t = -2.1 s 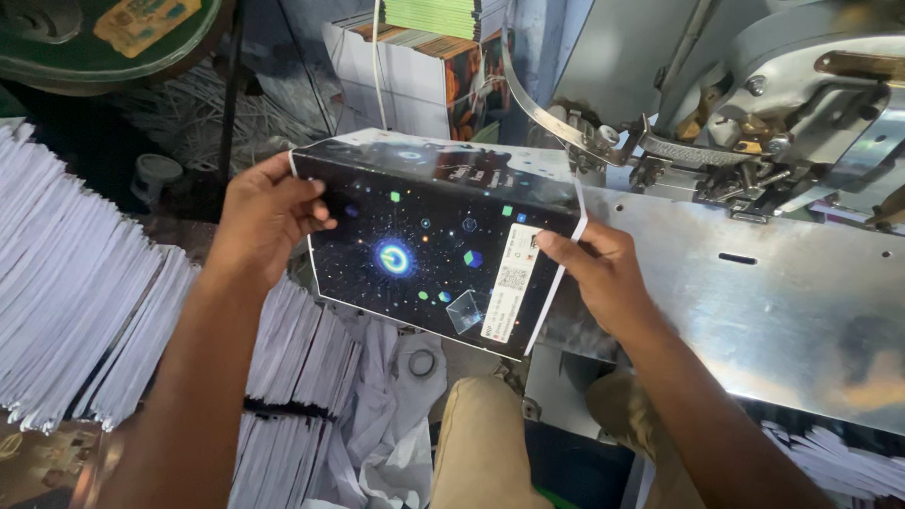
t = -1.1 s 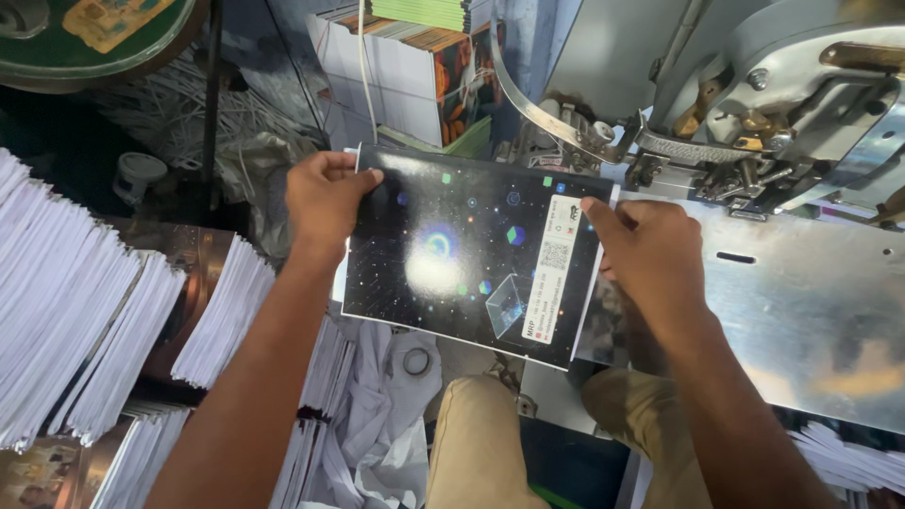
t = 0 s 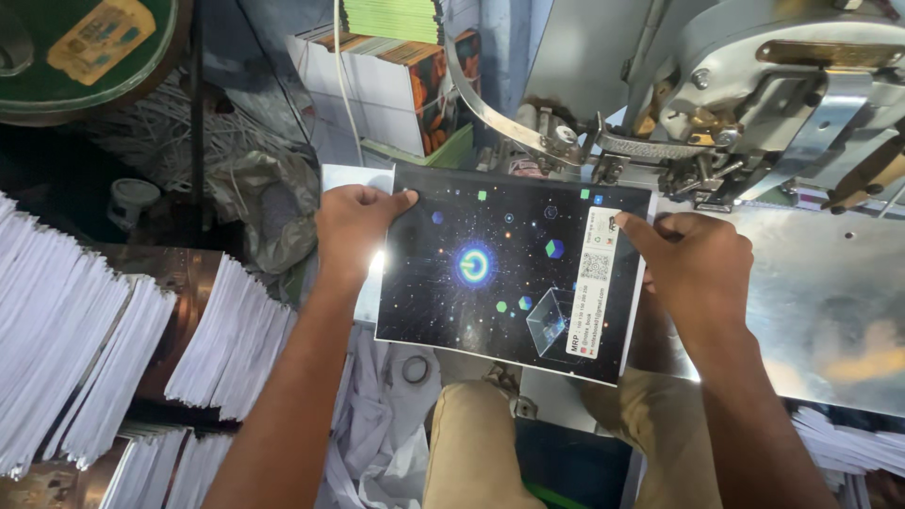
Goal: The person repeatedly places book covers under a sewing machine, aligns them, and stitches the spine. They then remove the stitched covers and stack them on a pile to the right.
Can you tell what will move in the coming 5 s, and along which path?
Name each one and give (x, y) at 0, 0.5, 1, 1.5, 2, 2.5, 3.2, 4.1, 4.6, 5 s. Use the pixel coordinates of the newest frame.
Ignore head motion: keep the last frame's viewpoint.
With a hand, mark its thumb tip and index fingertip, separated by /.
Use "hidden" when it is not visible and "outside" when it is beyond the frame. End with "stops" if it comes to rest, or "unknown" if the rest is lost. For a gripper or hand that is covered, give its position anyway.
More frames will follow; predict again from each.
black and white space-themed notebook: (512, 271) (550, 279) (571, 285) (588, 281) (604, 283) (608, 283) (610, 283) (659, 290) (678, 294) (696, 296)
left hand: (409, 196)/(393, 215) (445, 203)/(421, 224) (466, 206)/(441, 230) (485, 208)/(460, 227) (501, 209)/(475, 226) (502, 210)/(476, 227) (504, 208)/(488, 196) (550, 233)/(552, 203) (570, 234)/(572, 205) (589, 237)/(593, 206)
right hand: (624, 225)/(648, 246) (666, 226)/(686, 248) (690, 227)/(710, 248) (710, 232)/(758, 237) (736, 249)/(755, 206) (733, 248)/(752, 210) (734, 240)/(751, 204) (722, 257)/(753, 196) (727, 264)/(757, 198) (747, 268)/(774, 201)

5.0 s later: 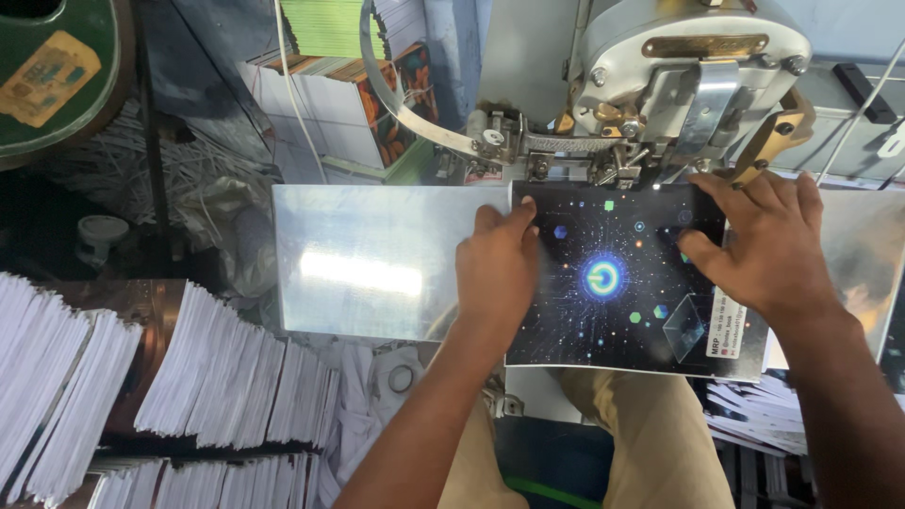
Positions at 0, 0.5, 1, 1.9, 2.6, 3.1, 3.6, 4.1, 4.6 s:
black and white space-themed notebook: (638, 277) (639, 277) (642, 277) (687, 277) (726, 281) (739, 282) (746, 280) (746, 283) (754, 284)
left hand: (531, 230)/(532, 200) (532, 231)/(532, 201) (533, 230)/(534, 200) (569, 233)/(567, 202) (606, 246)/(602, 211) (619, 248)/(615, 210) (623, 251)/(617, 210) (625, 249)/(619, 210) (636, 248)/(633, 207)
right hand: (684, 246)/(702, 179) (684, 243)/(707, 185) (687, 246)/(704, 183) (629, 225)/(672, 184) (662, 234)/(701, 186) (675, 236)/(717, 193) (679, 233)/(723, 192) (682, 235)/(726, 195) (761, 262)/(748, 183)

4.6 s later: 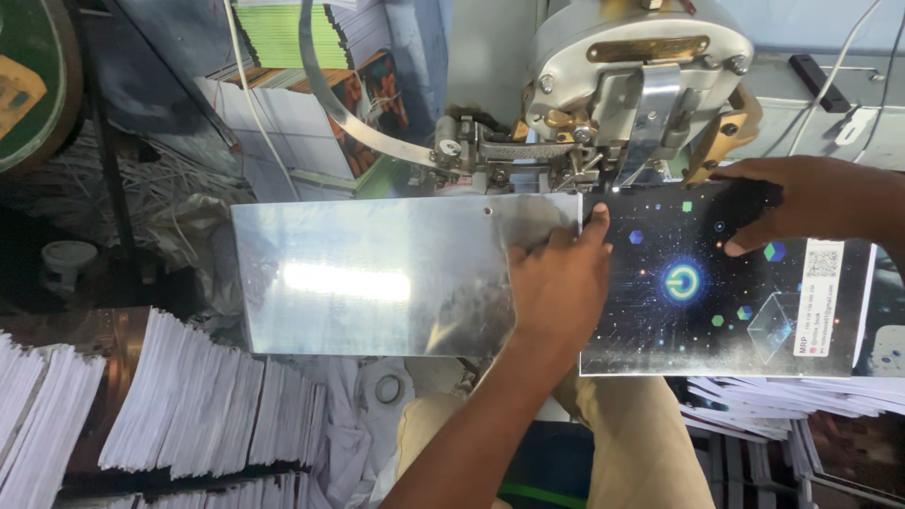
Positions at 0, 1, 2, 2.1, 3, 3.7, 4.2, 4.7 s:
black and white space-themed notebook: (725, 280) (804, 255) outside outside (879, 176) (893, 225) (881, 242) (864, 234)
left hand: (607, 251)/(602, 209) (644, 272)/(642, 209) (684, 271)/(674, 233) (686, 269)/(676, 232) (683, 268)/(673, 232) (695, 270)/(682, 234) (747, 215)/(744, 227) (758, 223)/(749, 251)
right hand: (733, 257)/(718, 179) (836, 208)/(846, 186) outside outside outside (853, 268)/(832, 250) (816, 267)/(815, 243) (780, 275)/(796, 228)

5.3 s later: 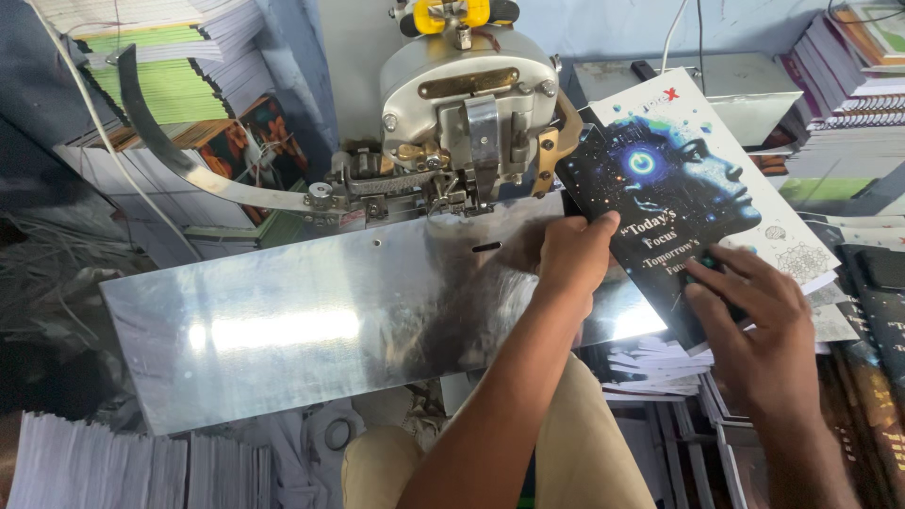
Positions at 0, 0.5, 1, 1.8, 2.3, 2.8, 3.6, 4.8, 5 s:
black and white space-themed notebook: (694, 209) (696, 210) (750, 195) (768, 253) (757, 275) (759, 274) (750, 266) stops
left hand: (612, 216)/(617, 236) (614, 221)/(618, 241) (614, 217)/(615, 225) (614, 221)/(617, 228) (615, 223)/(616, 235) (616, 224)/(618, 233) (617, 234)/(589, 205) (561, 260)/(554, 207) (550, 268)/(535, 218)
right hand: (698, 297)/(695, 267) (741, 300)/(718, 277) (776, 301)/(768, 280) (773, 307)/(763, 302) (731, 341)/(744, 332) (750, 318)/(787, 353) (715, 195)/(720, 219) (568, 215)/(586, 182) (566, 214)/(587, 183)

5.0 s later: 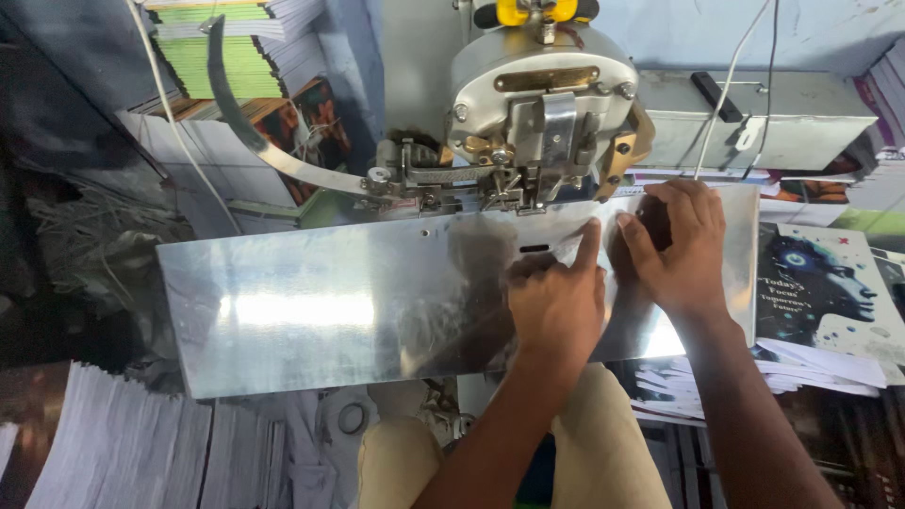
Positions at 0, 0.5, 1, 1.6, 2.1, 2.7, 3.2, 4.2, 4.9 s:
left hand: (600, 274)/(591, 221) (536, 288)/(525, 254) (468, 289)/(433, 249) (413, 287)/(366, 249) (373, 282)/(353, 249) (362, 294)/(354, 251) (364, 301)/(353, 255) (200, 345)/(170, 302) outside
right hand: (625, 221)/(650, 191) (625, 222)/(648, 194) (621, 227)/(638, 194) (485, 276)/(473, 247) (432, 282)/(421, 244) (357, 287)/(335, 226) (357, 274)/(350, 219) (319, 282)/(371, 220) (325, 285)/(374, 224)

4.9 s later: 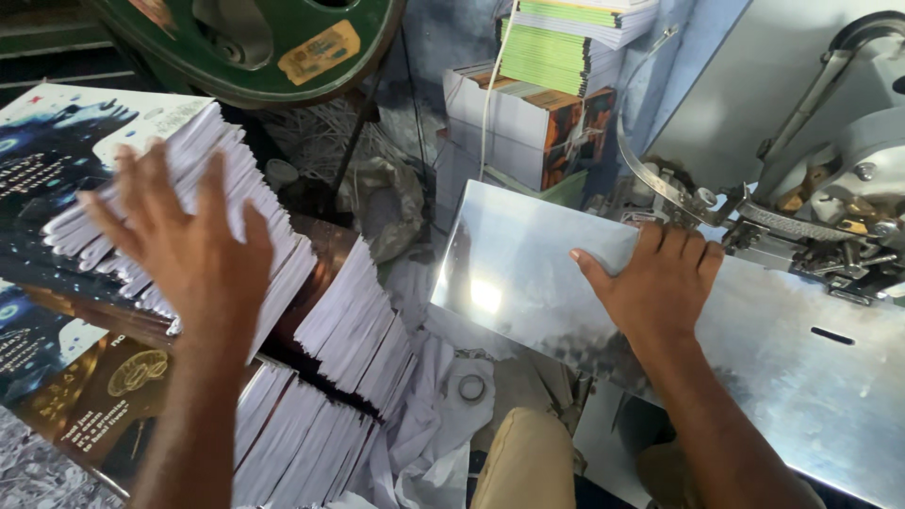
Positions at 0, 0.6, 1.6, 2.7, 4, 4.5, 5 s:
black and white space-themed notebook: (78, 156) (64, 163) (108, 181) (257, 207) (564, 285) (625, 298) (625, 310)
left hand: (234, 214)/(215, 177) (133, 217)/(69, 194) (184, 234)/(194, 213) (372, 307)/(373, 265) (536, 234)/(564, 181) (599, 252)/(623, 221) (583, 250)/(578, 208)
right hand: (576, 257)/(648, 224) (578, 260)/(652, 224) (546, 268)/(574, 238) (392, 244)/(384, 230) (644, 337)/(636, 305) (693, 362)/(683, 336) (697, 369)/(689, 338)

